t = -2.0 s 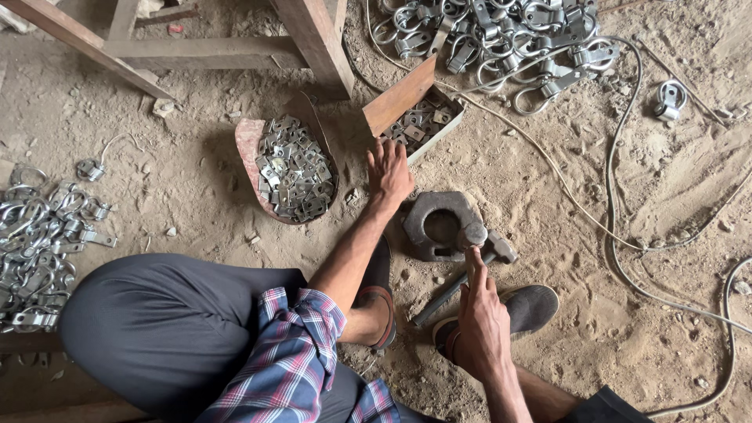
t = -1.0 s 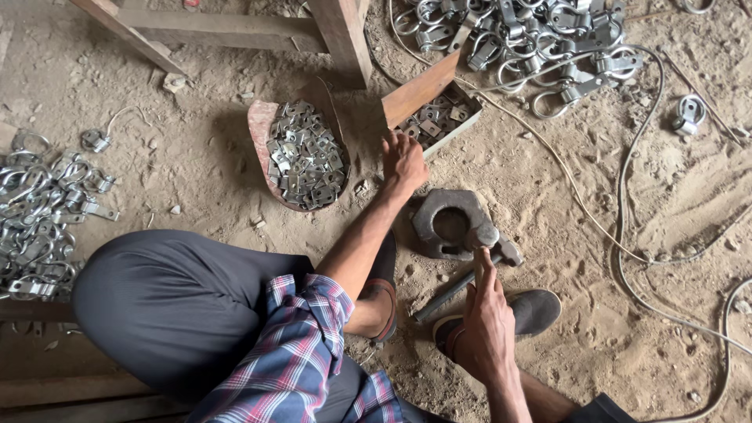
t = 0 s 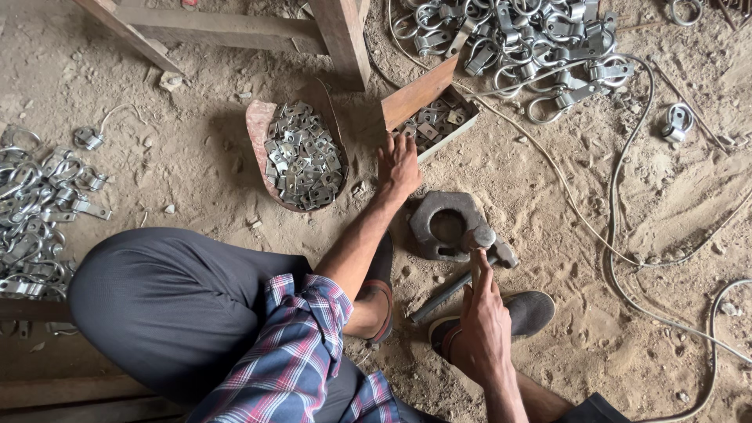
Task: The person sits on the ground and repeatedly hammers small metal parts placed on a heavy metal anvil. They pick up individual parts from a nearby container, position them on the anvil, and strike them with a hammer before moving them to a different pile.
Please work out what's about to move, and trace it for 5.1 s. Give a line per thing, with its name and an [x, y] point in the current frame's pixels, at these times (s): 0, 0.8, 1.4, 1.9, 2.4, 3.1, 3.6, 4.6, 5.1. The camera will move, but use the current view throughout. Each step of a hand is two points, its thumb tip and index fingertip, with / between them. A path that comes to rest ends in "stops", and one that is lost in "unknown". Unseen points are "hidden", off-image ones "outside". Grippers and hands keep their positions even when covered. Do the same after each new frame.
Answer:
small metal plate with a hole: hidden hidden hidden hidden hidden hidden hidden [348, 100] [453, 197]
left hand: [414, 168]/[407, 135] [417, 171]/[406, 139] [411, 171]/[404, 134] [415, 166]/[396, 129] [411, 163]/[404, 142] [423, 172]/[409, 142] [388, 123]/[373, 104] [355, 87]/[346, 81] [456, 189]/[455, 182]

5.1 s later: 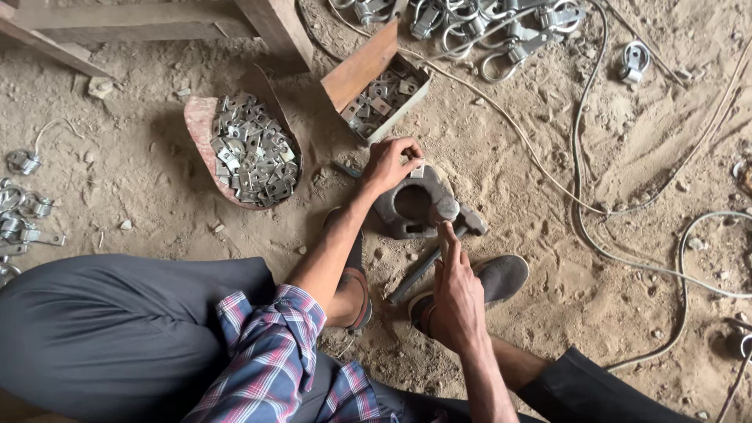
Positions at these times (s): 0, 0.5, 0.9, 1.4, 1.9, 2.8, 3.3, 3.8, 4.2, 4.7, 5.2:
ball-peen hammer with wooden handle: [447, 224] [444, 221] [439, 217] [440, 215] [444, 200] [411, 158] [416, 147] [412, 164] [427, 214] [419, 210] [415, 202]
small metal plate with a hole: [417, 170] [414, 168] [414, 168] [414, 168] [414, 168] [414, 168] [414, 168] [414, 168] [402, 170] [391, 169] [385, 167]
left hand: [419, 163]/[416, 156] [419, 186]/[414, 155] [414, 183]/[408, 155] [411, 184]/[404, 148] [371, 158]/[374, 147] [375, 158]/[377, 150] [376, 166]/[380, 155] [379, 177]/[379, 154] [401, 188]/[396, 169] [393, 176]/[395, 159] [390, 174]/[387, 157]
right hand: [439, 262]/[454, 226] [436, 256]/[452, 220] [429, 255]/[445, 218] [432, 252]/[448, 219] [430, 226]/[449, 193] [406, 194]/[411, 154] [407, 168]/[416, 135] [412, 198]/[416, 158] [424, 253]/[431, 209] [409, 251]/[428, 209] [405, 236]/[426, 200]

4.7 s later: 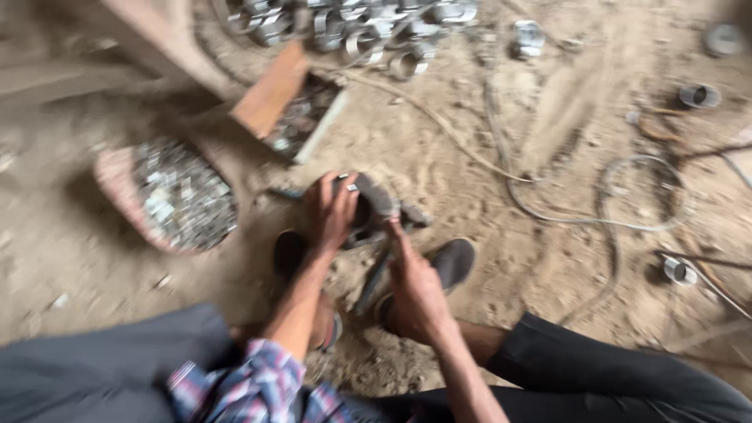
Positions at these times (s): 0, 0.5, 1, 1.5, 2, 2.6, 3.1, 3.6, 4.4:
ball-peen hammer with wooden handle: [391, 222] [385, 215] [391, 226] [399, 225] [401, 227] [400, 227] [402, 229] [408, 228] [408, 227]
left hand: [354, 192]/[352, 175] [349, 190]/[343, 173] [349, 186]/[341, 165] [358, 186]/[342, 164] [351, 186]/[341, 168] [346, 185]/[340, 164] [338, 189]/[337, 163] stops
right hand: [391, 265]/[400, 220] [383, 251]/[396, 211] [392, 254]/[402, 241] [398, 253]/[409, 235] [399, 255]/[410, 235] [407, 248]/[415, 232] stops

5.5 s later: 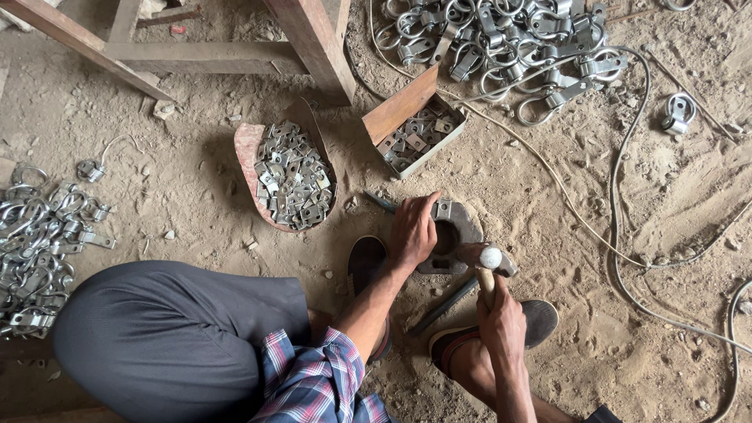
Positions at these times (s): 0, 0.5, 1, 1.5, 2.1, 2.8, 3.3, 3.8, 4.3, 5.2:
ball-peen hammer with wooden handle: [485, 274] [485, 266] [478, 254] [460, 216] [475, 224] [482, 266] [481, 261] [484, 259] [480, 263] [491, 247]
left hand: [428, 214]/[435, 192] [422, 213]/[423, 192] [418, 211]/[419, 186] [422, 217]/[420, 183] [425, 224]/[433, 195] [440, 225]/[439, 192] [436, 216]/[432, 186] [446, 218]/[452, 201] [442, 223]/[442, 197] [426, 217]/[431, 193]
right hand: [482, 295]/[493, 279] [479, 291]/[495, 266] [473, 274]/[483, 249] [460, 234]/[470, 214] [470, 250]/[484, 224] [476, 283]/[500, 255] [473, 280]/[493, 257] [487, 288]/[498, 260] [480, 284]/[496, 259] [487, 262]/[500, 249]

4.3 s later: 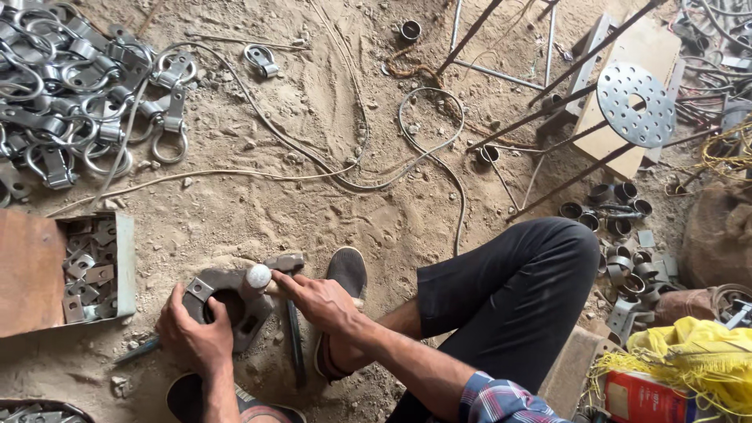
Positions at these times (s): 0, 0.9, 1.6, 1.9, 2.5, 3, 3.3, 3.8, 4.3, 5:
ball-peen hammer with wooden handle: [271, 284] [261, 269] [208, 280] [234, 266] [280, 265] [282, 271] [281, 272] [281, 271] [281, 266] [263, 277]
small metal plate with a hole: [200, 289] [200, 288] [193, 288] [191, 288] [187, 297] [184, 299] [183, 298] [188, 295] stops
left hand: [209, 301]/[179, 287] [190, 315]/[164, 298] [191, 314]/[165, 295] [194, 312]/[194, 290] [205, 296]/[186, 299] [198, 294]/[173, 287] [201, 294]/[162, 288] [201, 291]/[165, 285] [203, 299]/[170, 290] [193, 307]/[157, 296]
right hand: [290, 294]/[275, 269] [272, 280]/[267, 262] [227, 293]/[214, 275] [253, 283]/[243, 261] [292, 281]/[292, 262] [291, 286]/[290, 268] [291, 287]/[292, 268] [289, 289]/[287, 268] [290, 283]/[290, 263] [273, 293]/[264, 275]

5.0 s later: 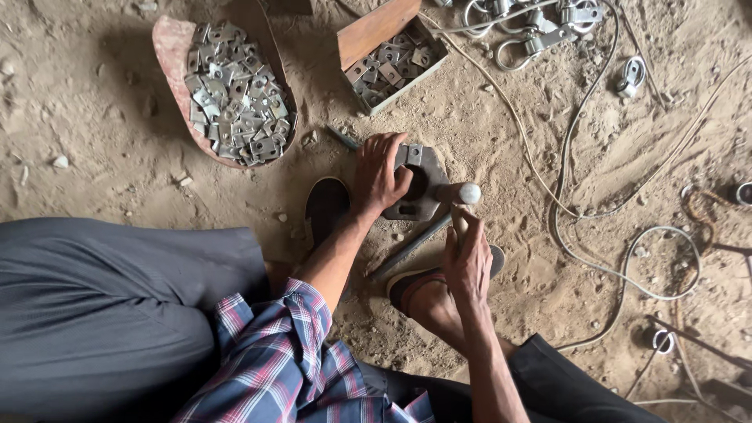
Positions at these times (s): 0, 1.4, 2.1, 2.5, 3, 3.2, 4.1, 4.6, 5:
ball-peen hammer with wooden handle: [462, 213] [443, 219] [461, 211] [463, 207] [464, 214] [469, 223] [459, 211] stops
small metal plate with a hole: [415, 154] hidden [429, 156] [423, 149] [425, 157] [436, 165] [409, 148] [418, 153] [420, 155]
left hand: [401, 164]/[401, 132] [405, 164]/[412, 141] [432, 160]/[432, 143] [431, 167]/[430, 139] [437, 167]/[429, 145] [432, 172]/[442, 154] [417, 154]/[404, 119] [417, 164]/[420, 129] [412, 169]/[419, 131]
right hand: [451, 228]/[465, 213] [438, 235]/[449, 222] [452, 236]/[465, 212] [454, 233]/[469, 207] [454, 243]/[470, 217] [458, 249]/[476, 222] [449, 233]/[464, 214] stops

